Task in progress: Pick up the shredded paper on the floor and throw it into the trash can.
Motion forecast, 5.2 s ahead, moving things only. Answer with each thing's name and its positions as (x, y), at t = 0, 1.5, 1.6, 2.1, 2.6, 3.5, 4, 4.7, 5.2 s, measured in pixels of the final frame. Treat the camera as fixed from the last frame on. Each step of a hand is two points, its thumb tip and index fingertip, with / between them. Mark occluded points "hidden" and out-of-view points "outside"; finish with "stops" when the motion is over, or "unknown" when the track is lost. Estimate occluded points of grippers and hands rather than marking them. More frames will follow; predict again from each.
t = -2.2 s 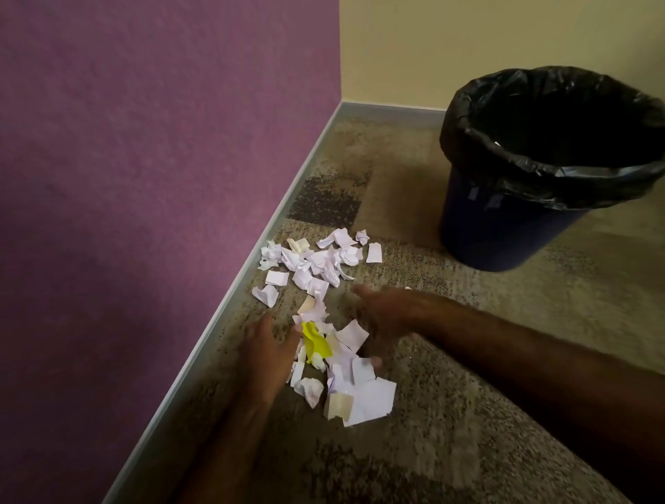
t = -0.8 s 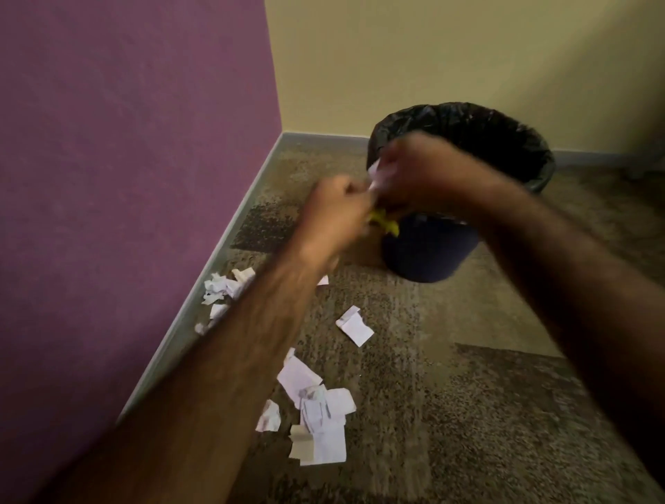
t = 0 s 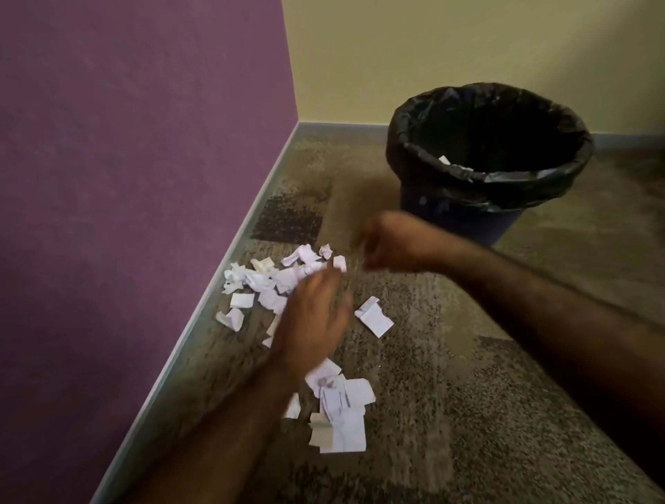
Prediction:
bunch of flat white paper scraps: (341, 409) (293, 348) (294, 349) (295, 350) (314, 339) (436, 171) (455, 158) hidden hidden
bunch of crumpled white paper scraps: (279, 291) (279, 291) (279, 291) (279, 291) (279, 291) (279, 291) (279, 291) (279, 291) (288, 317)
left hand: (356, 318)/(356, 291) (328, 394)/(314, 362) (323, 388)/(311, 366) (305, 371)/(249, 322) (315, 362)/(306, 310) (425, 177)/(421, 173) (436, 97)/(416, 101) (260, 385)/(263, 384) (291, 341)/(250, 299)
right hand: (371, 270)/(359, 253) (356, 389)/(336, 328) (353, 406)/(326, 347) (360, 343)/(338, 318) (369, 341)/(341, 296) (436, 155)/(431, 143) (496, 82)/(497, 67) (341, 321)/(348, 314) (306, 362)/(303, 295)

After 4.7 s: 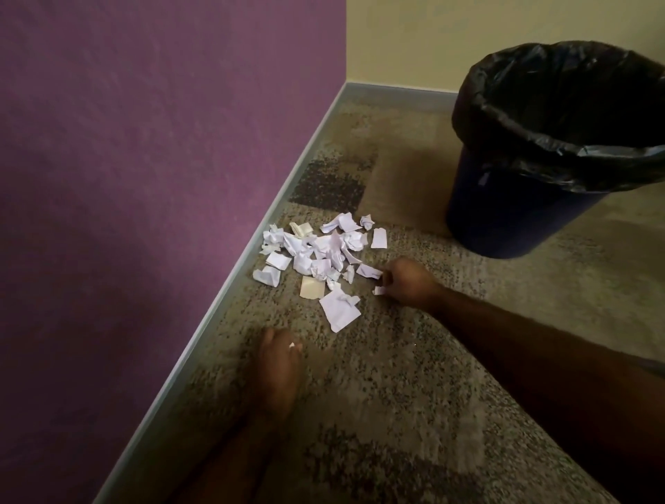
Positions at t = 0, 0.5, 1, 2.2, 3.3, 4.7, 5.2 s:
bunch of crumpled white paper scraps: (328, 276) (327, 284) (321, 284) (573, 134) hidden hidden hidden
large bunch of white paper scraps: (320, 247) (320, 247) (320, 247) (320, 247) (317, 247) (574, 9) hidden
left hand: (294, 347)/(296, 346) (326, 308)/(288, 262) (327, 305)/(317, 276) (546, 59)/(519, 43) (298, 287)/(292, 286) (606, 18)/(570, 47) (415, 155)/(437, 142)
right hand: (379, 295)/(387, 289) (341, 330)/(342, 265) (329, 312)/(322, 264) (625, 55)/(643, 28) (359, 276)/(370, 214) (566, 73)/(578, 55) (619, 22)/outside

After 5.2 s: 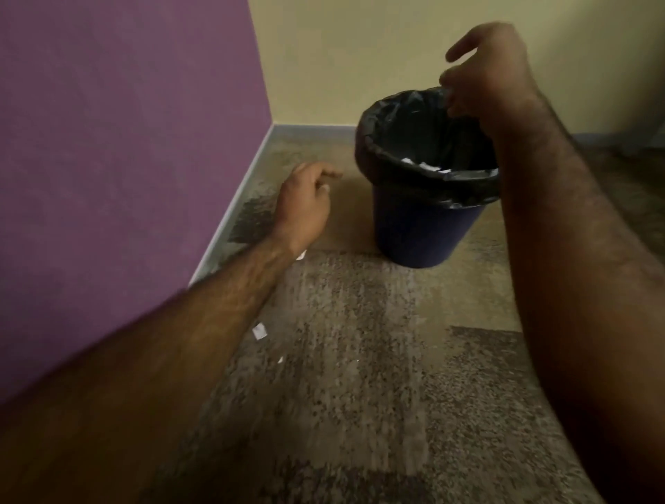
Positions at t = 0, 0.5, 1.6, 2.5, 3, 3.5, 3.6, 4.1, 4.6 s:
few small white paper scraps: hidden (245, 313) (246, 313) (296, 155) (414, 130) hidden hidden hidden hidden
bunch of white and cream paper scraps: hidden (271, 256) (271, 256) (271, 256) (271, 256) (271, 256) (271, 256) (271, 256) (238, 255)
left hand: (320, 192)/(337, 179) (224, 347)/(218, 321) (244, 324)/(243, 286) (305, 157)/(298, 164) (394, 122)/(409, 106) (256, 244)/(257, 239) (224, 309)/(217, 301) (240, 333)/(183, 319) (261, 295)/(213, 244)
right hand: (446, 81)/(449, 62) (280, 358)/(278, 353) (262, 331)/(263, 335) (324, 163)/(328, 165) (451, 112)/(458, 110) (291, 188)/(298, 186) (285, 276)/(291, 259) (298, 336)/(297, 285) (277, 291)/(276, 238)

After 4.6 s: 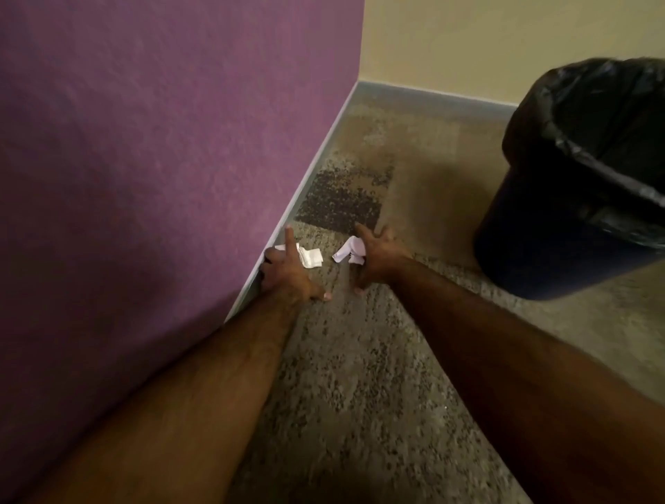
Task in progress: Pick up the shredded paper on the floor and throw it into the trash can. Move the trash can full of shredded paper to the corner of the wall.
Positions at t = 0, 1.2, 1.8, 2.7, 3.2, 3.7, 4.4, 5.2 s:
blue trash can with black liner: (580, 182) (580, 182) (580, 182) (580, 182) (580, 182) (580, 182) (609, 175) (605, 149)
bunch of white and cream paper scraps: (324, 254) (649, 51) hidden hidden hidden hidden hidden hidden
small white paper pieces: hidden hidden (383, 253) (355, 253) (401, 245) outside hidden hidden
left hand: (332, 298)/(285, 226) (656, 127)/(654, 99) (439, 154)/(436, 141) (315, 285)/(324, 273) (390, 256)/(389, 243) (649, 83)/(648, 93) (542, 156)/(512, 144) (539, 183)/(481, 138)
right hand: (351, 296)/(356, 228) (641, 121)/(633, 117) outside (354, 288)/(350, 256) (395, 277)/(399, 275) outside outside outside

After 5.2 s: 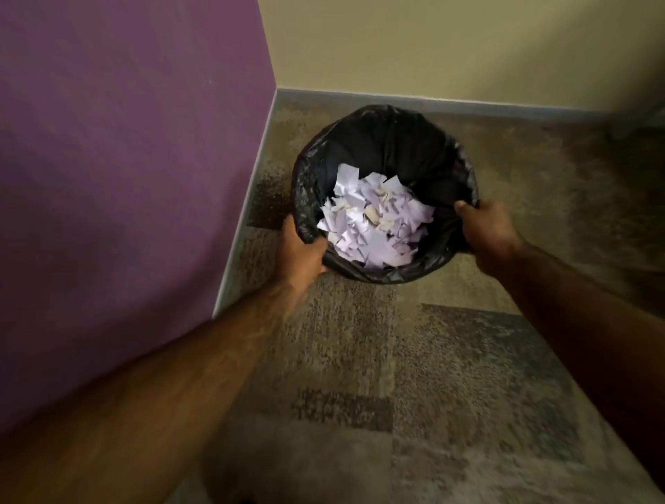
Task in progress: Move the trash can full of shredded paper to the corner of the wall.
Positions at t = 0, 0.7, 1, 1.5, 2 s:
blue trash can with black liner: (384, 194) (364, 118) (335, 74) (324, 59) (304, 58)
left hand: (326, 241)/(308, 216) (305, 136)/(280, 125) (283, 103)/(267, 82) (271, 78)/(271, 76) (257, 75)/(255, 74)
right hand: (456, 204)/(449, 205) (447, 107)/(435, 107) (409, 61)/(399, 64) (378, 51)/(370, 54) (354, 59)/(349, 65)

